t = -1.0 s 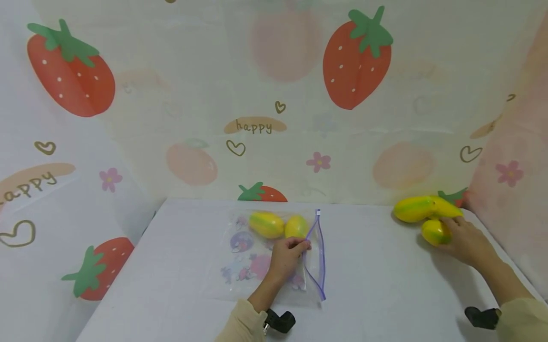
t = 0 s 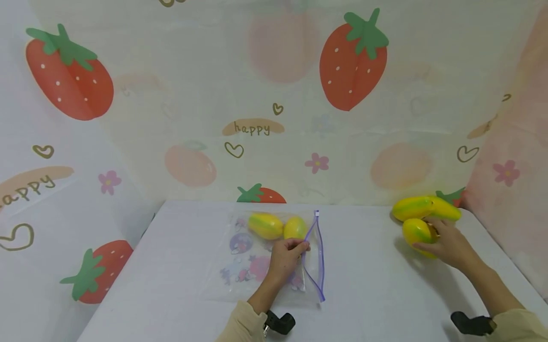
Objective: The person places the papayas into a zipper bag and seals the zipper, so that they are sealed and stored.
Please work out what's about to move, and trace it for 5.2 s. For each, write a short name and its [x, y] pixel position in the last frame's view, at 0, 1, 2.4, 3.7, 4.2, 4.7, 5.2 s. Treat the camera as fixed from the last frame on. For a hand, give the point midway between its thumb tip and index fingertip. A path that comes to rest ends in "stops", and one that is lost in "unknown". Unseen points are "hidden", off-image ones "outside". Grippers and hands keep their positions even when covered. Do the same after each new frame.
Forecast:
yellow papaya: [420, 237] [396, 237] [351, 239] [321, 246] [313, 241] [303, 237] [299, 231]
right hand: [404, 230] [383, 223] [344, 225] [312, 233] [310, 231] stops

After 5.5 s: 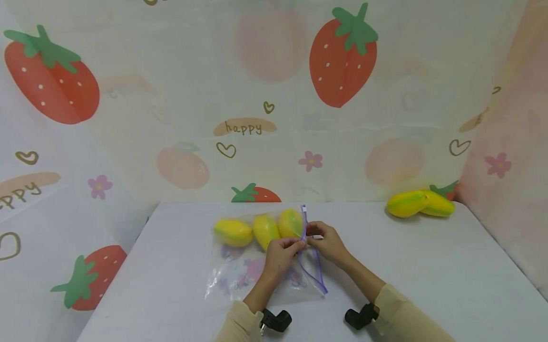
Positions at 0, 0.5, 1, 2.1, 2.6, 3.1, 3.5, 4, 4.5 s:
right hand: [300, 228] [301, 229] [316, 218] [351, 197] [368, 193] [383, 191] [390, 196] [389, 201] [389, 205]

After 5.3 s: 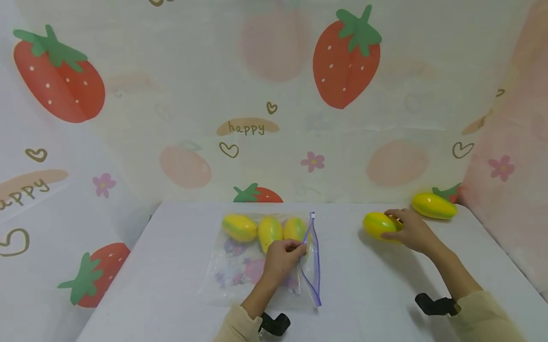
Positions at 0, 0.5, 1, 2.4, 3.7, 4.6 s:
yellow papaya: [383, 227] [368, 240] [348, 252] [308, 274] [282, 278] [282, 280]
right hand: [371, 222] [358, 232] [341, 243] [306, 261] [299, 263] [311, 255]

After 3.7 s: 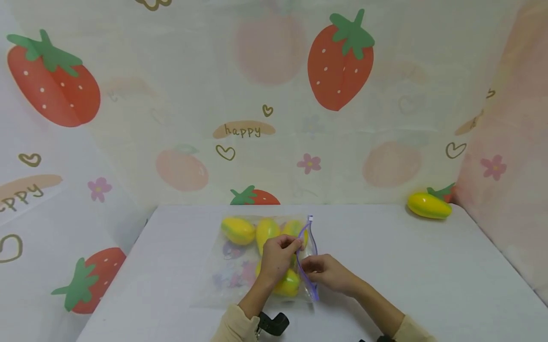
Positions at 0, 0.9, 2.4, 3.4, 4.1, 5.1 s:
right hand: [297, 265] [308, 257] [330, 240] [370, 208] [395, 199] [408, 199]

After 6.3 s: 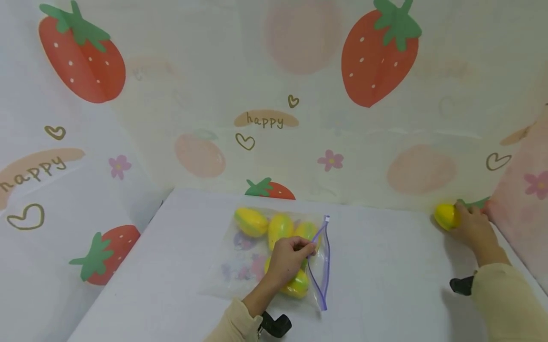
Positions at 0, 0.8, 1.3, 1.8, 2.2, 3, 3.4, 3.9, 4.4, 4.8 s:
yellow papaya: [449, 218] [458, 231] [449, 236] [440, 236] [433, 239] [414, 243] [405, 245] [386, 253] [362, 263] [346, 270]
right hand: [436, 211] [444, 225] [433, 226] [425, 225] [420, 229] [403, 233] [395, 235] [375, 243] [353, 254] [337, 261]

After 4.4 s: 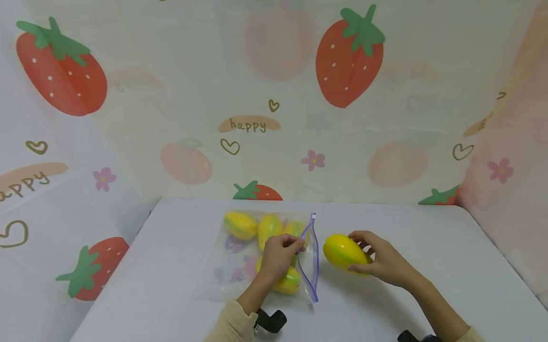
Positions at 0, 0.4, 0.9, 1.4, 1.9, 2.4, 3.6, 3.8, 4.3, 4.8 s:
yellow papaya: [347, 254] [333, 262] [324, 270] [311, 269] [306, 271] [296, 273] [278, 276] stops
right hand: [339, 247] [325, 255] [314, 261] [308, 259] [312, 258] [305, 261] [306, 249] [308, 246] [314, 238] [317, 226]

